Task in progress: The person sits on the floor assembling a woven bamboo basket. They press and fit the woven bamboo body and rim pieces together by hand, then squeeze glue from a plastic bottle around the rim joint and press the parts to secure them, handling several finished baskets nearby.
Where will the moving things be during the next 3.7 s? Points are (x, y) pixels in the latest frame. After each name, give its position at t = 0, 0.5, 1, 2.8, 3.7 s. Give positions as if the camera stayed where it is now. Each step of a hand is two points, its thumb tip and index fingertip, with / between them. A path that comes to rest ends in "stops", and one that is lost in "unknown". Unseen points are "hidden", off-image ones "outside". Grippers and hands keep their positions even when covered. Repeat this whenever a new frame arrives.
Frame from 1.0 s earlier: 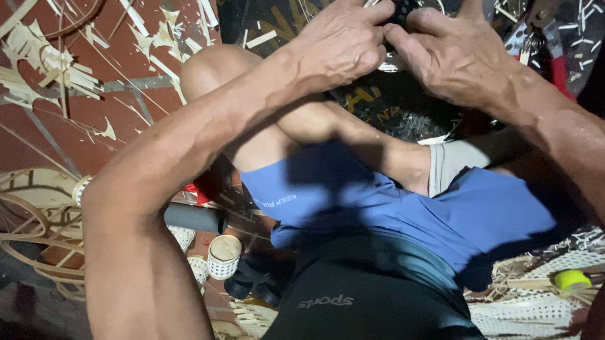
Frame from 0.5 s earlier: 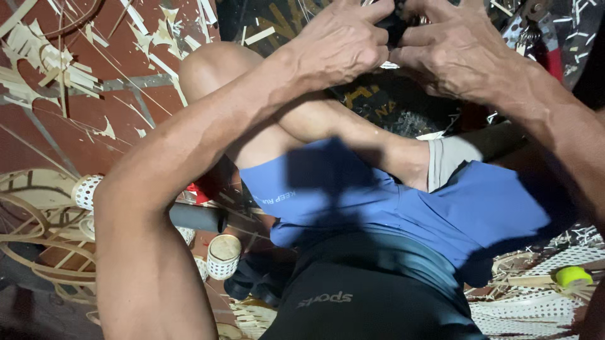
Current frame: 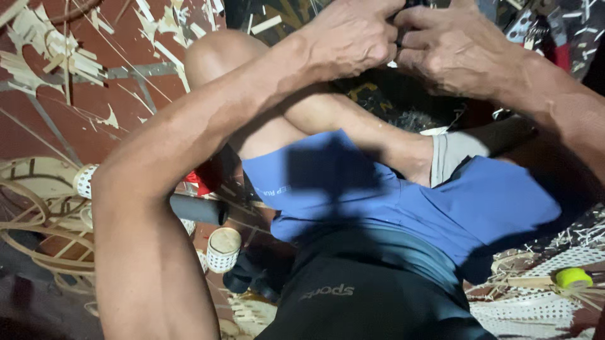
woven bamboo basket with tan rims: (399, 34) (380, 6) outside (406, 15) (401, 24)
left hand: (376, 58)/(367, 53) (376, 32)/(362, 46) (362, 17)/(386, 4) (375, 46)/(359, 42) (379, 60)/(360, 58)
right hand: (414, 69)/(404, 54) outside (435, 2)/outside (411, 56)/(423, 51) (418, 41)/(422, 20)

